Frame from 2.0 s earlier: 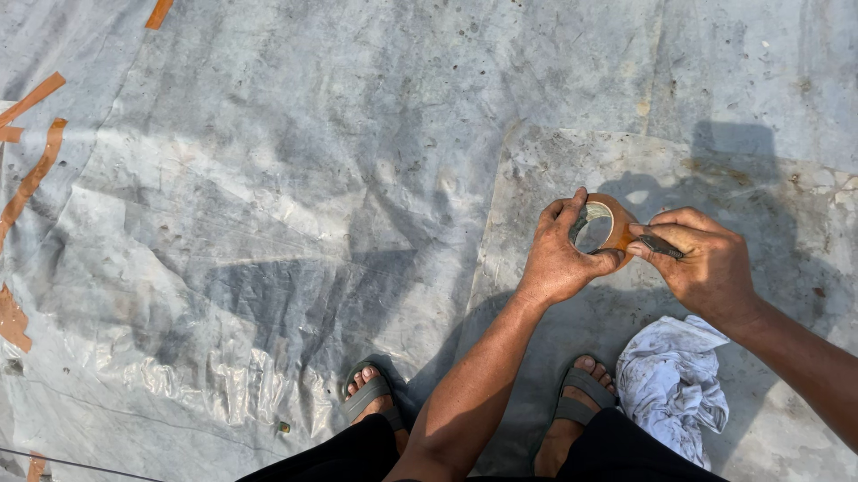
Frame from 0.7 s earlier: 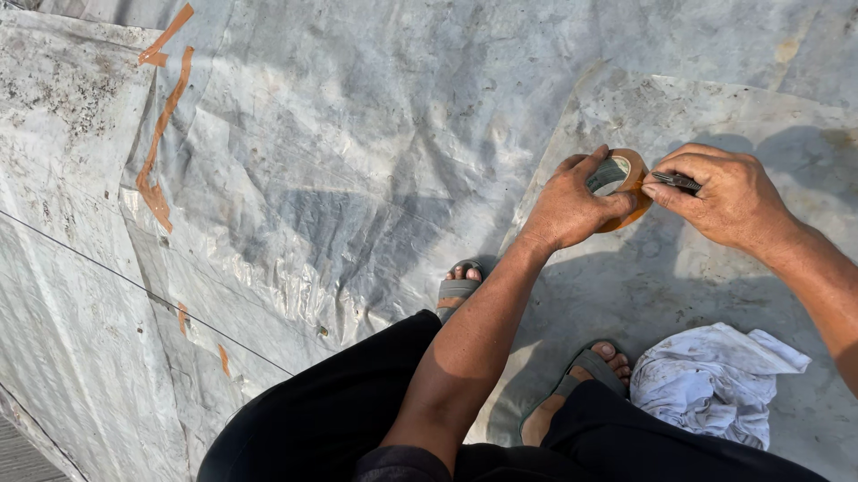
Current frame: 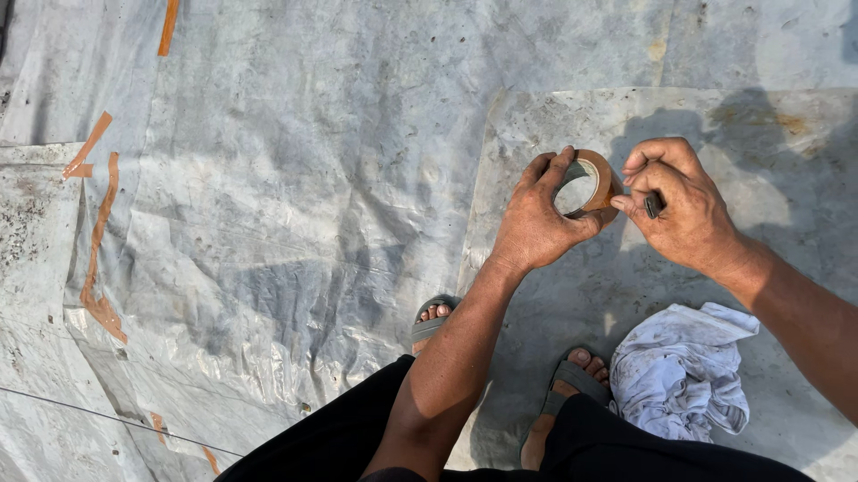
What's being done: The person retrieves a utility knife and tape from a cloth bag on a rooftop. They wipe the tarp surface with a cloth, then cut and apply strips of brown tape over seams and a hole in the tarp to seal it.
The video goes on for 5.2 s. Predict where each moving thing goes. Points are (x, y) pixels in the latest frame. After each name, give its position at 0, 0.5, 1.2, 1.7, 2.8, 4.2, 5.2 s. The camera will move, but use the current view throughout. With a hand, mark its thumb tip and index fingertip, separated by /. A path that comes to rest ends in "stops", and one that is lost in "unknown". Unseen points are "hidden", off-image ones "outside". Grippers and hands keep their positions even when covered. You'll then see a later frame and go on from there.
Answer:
roll of brown tape: (586, 189) (589, 190) (598, 217) (606, 239) (463, 115) (466, 115) (456, 119)
black and blue utility knife: (653, 205) (662, 212) (697, 215) (663, 227) (557, 106) (504, 148) (492, 159)
left hand: (603, 221)/(567, 151) (609, 228)/(585, 156) (619, 236)/(593, 190) (621, 235)/(594, 232) (480, 116)/(468, 117) (482, 113)/(465, 107) (466, 111)/(457, 112)
right hand: (612, 203)/(639, 198) (620, 212)/(648, 216) (650, 221)/(667, 221) (636, 230)/(643, 220) (531, 108)/(548, 118) (476, 134)/(496, 101) (464, 147)/(485, 116)

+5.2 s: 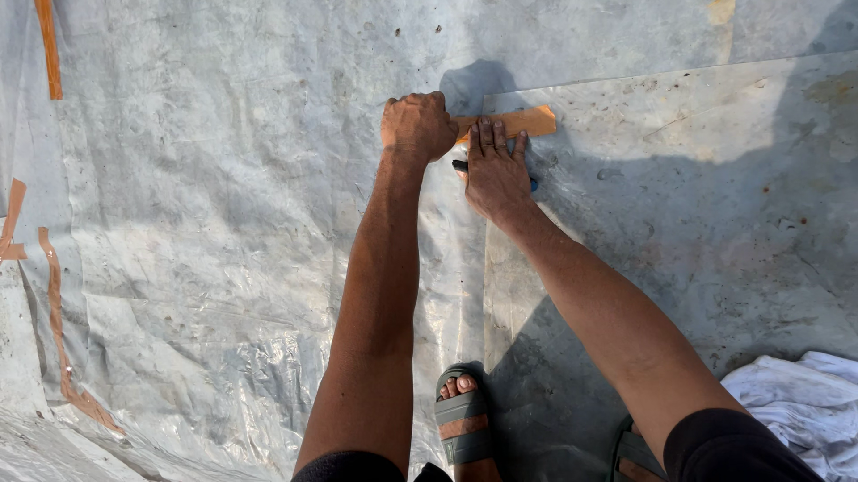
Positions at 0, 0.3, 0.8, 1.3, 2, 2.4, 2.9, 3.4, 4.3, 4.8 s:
roll of brown tape: (437, 130) (416, 131) (409, 132) (405, 135) (395, 136) (374, 136) (368, 131) (244, 326) (386, 294) (461, 263)
black and blue utility knife: (491, 174) (496, 176) (489, 178) (520, 195) (510, 229) (478, 162) (436, 158) (471, 170) (520, 177) (524, 225)
left hand: (448, 119)/(437, 119) (434, 130)/(420, 127) (417, 132)/(411, 128) (418, 127)/(420, 116) (405, 133)/(409, 121) (394, 131)/(405, 118) (386, 128)/(398, 118) (253, 323)/(248, 321) (393, 288)/(383, 282) (475, 269)/(466, 236)
right hand: (453, 165)/(473, 117) (472, 162)/(492, 117) (446, 160)/(455, 114) (513, 205)/(502, 172) (524, 250)/(516, 210) (482, 185)/(488, 189) (433, 181)/(443, 182) (481, 179)/(482, 134) (483, 199)/(492, 174) (494, 240)/(496, 241)

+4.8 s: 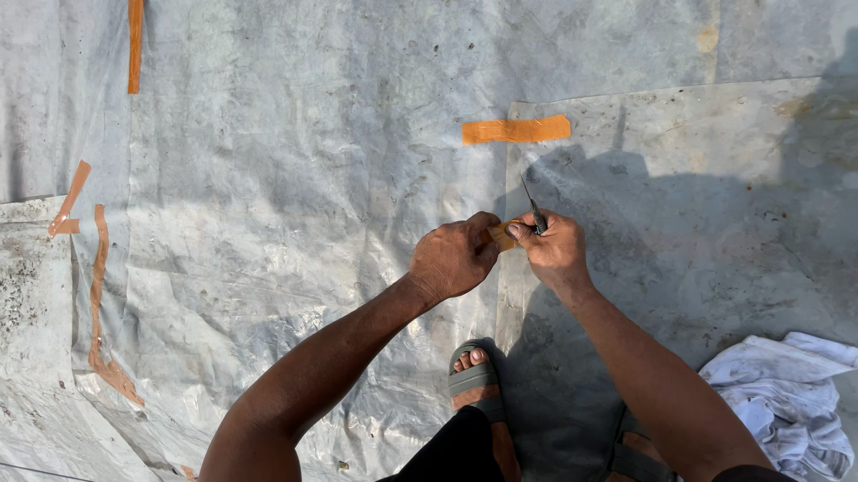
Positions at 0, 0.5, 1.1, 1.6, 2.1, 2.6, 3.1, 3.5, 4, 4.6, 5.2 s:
roll of brown tape: (483, 241) (474, 128) (466, 127) (472, 122) (468, 119) (451, 125) (453, 126) (448, 126) (428, 121) (329, 250) (337, 315)
black and blue utility knife: (538, 216) (603, 93) (560, 102) (538, 140) (538, 129) (504, 134) (497, 134) (497, 154) (478, 169) (450, 162) (522, 144)
left hand: (495, 245)/(487, 218) (487, 126)/(480, 125) (483, 119)/(479, 120) (485, 115)/(479, 114) (489, 116)/(480, 113) (467, 114)/(464, 112) (470, 119)/(463, 118) (457, 120)/(456, 122) (460, 119)/(451, 118) (343, 247)/(339, 238) (353, 314)/(348, 299)
right hand: (511, 227)/(512, 229) (575, 106)/(584, 108) (562, 115)/(576, 99) (550, 138)/(560, 96) (528, 130)/(557, 96) (487, 128)/(513, 104) (479, 130)/(499, 104) (485, 149)/(491, 161) (462, 157)/(466, 176) (452, 166)/(453, 135) (516, 148)/(529, 121)

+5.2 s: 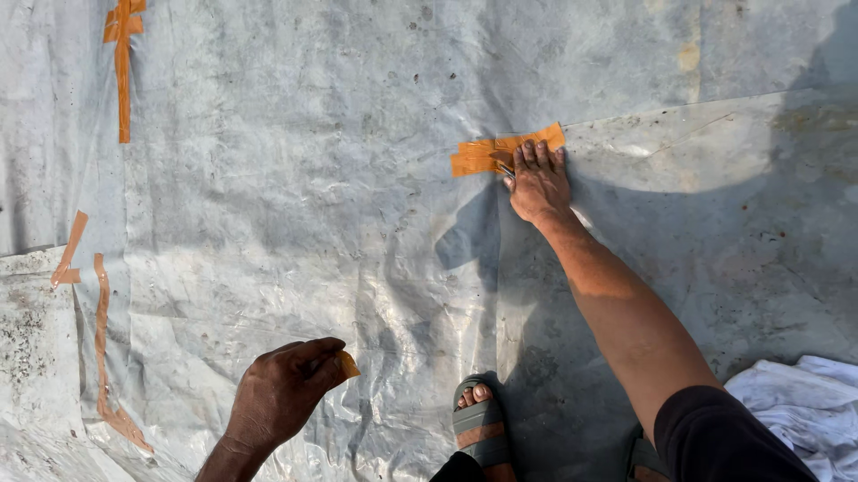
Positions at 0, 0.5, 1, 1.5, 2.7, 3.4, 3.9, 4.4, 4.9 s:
roll of brown tape: (328, 364) (442, 301) (472, 253) (454, 196) (447, 198) (453, 199) (447, 201) (449, 199) (427, 204)
black and blue utility knife: (507, 170) (548, 208) (536, 242) (565, 185) (512, 209) (680, 219) stops
left hand: (344, 363)/(340, 345) (443, 307)/(447, 282) (482, 261)/(477, 227) (469, 189)/(458, 189) (462, 194)/(457, 187) (472, 202)/(458, 194) (470, 202)/(452, 199) (475, 197)/(448, 195) (444, 200)/(430, 196)
right hand: (501, 173)/(512, 145) (522, 220)/(521, 217) (513, 237)/(515, 243) (540, 183)/(552, 188) (520, 214)/(539, 170) (481, 217)/(519, 175) (453, 220)/(497, 176) (443, 241)/(476, 179) (443, 231)/(472, 183)

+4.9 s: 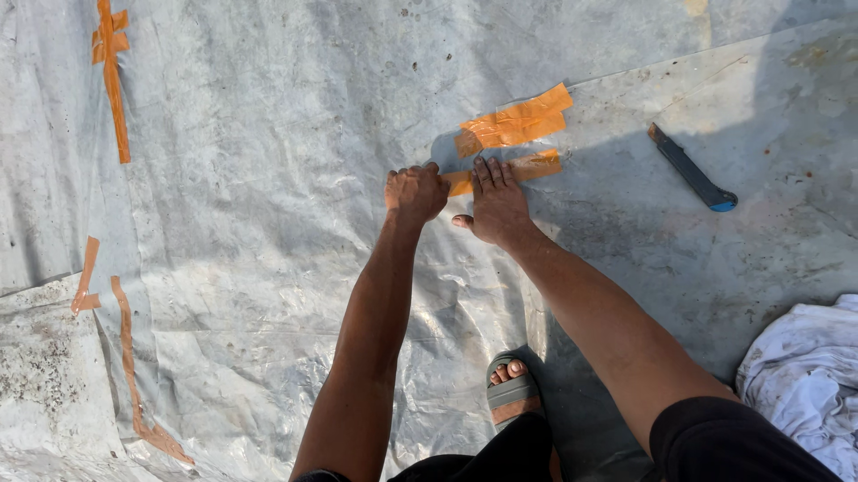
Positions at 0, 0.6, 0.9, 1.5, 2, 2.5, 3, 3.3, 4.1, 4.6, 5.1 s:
roll of brown tape: (432, 187) (427, 186) (419, 181) (384, 186) (371, 269) (396, 262) (412, 260) (425, 258) (463, 265) (470, 293) (434, 361)
black and blue utility knife: (692, 170) (583, 171) (475, 212) (497, 219) (465, 209) (514, 178) (532, 191) (484, 203) (841, 332) (623, 176) (546, 168)
left hand: (448, 181)/(433, 179) (432, 179)/(433, 174) (420, 178)/(432, 171) (391, 183)/(396, 175) (379, 262)/(375, 255) (402, 254)/(398, 246) (420, 257)/(416, 247) (434, 256)/(429, 244) (470, 265)/(464, 250) (479, 294)/(471, 278) (442, 357)/(436, 344)
right hand: (451, 213)/(475, 160) (579, 177)/(585, 164) (469, 209)/(476, 213) (502, 228)/(504, 211) (452, 204)/(443, 173) (497, 184)/(512, 145) (523, 183)/(540, 147) (483, 207)/(483, 178) (846, 356)/(851, 330) (610, 167)/(603, 164) (534, 131)/(528, 155)

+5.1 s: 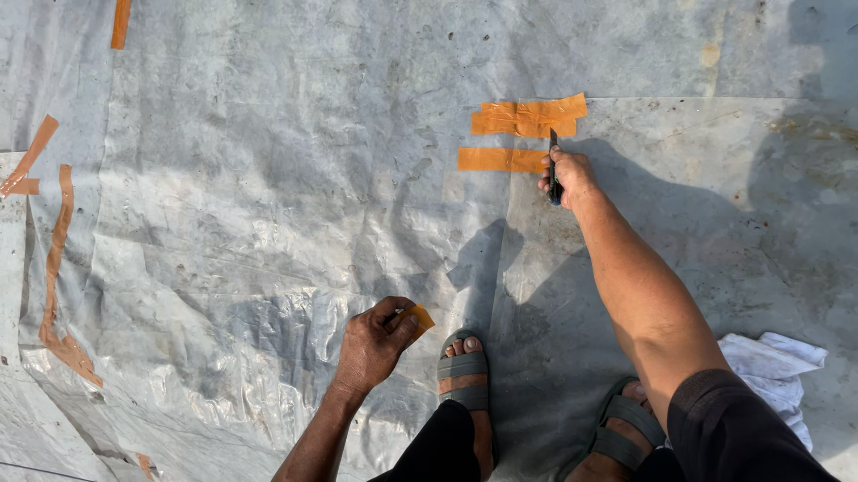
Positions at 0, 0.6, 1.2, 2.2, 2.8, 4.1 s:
roll of brown tape: (404, 321) (400, 328) (401, 329) (390, 345) (384, 350) (387, 354)
black and blue utility knife: (554, 169) (551, 165) (571, 131) (555, 140) (522, 147) (535, 161)
left hand: (414, 318)/(409, 306) (410, 325)/(406, 314) (409, 329)/(406, 317) (399, 340)/(397, 331) (393, 348)/(391, 338) (396, 350)/(393, 339)
right hand: (549, 135)/(538, 155) (552, 134)/(532, 147) (561, 146)/(565, 127) (571, 158)/(554, 116) (539, 154)/(537, 104) (522, 137)/(521, 145)

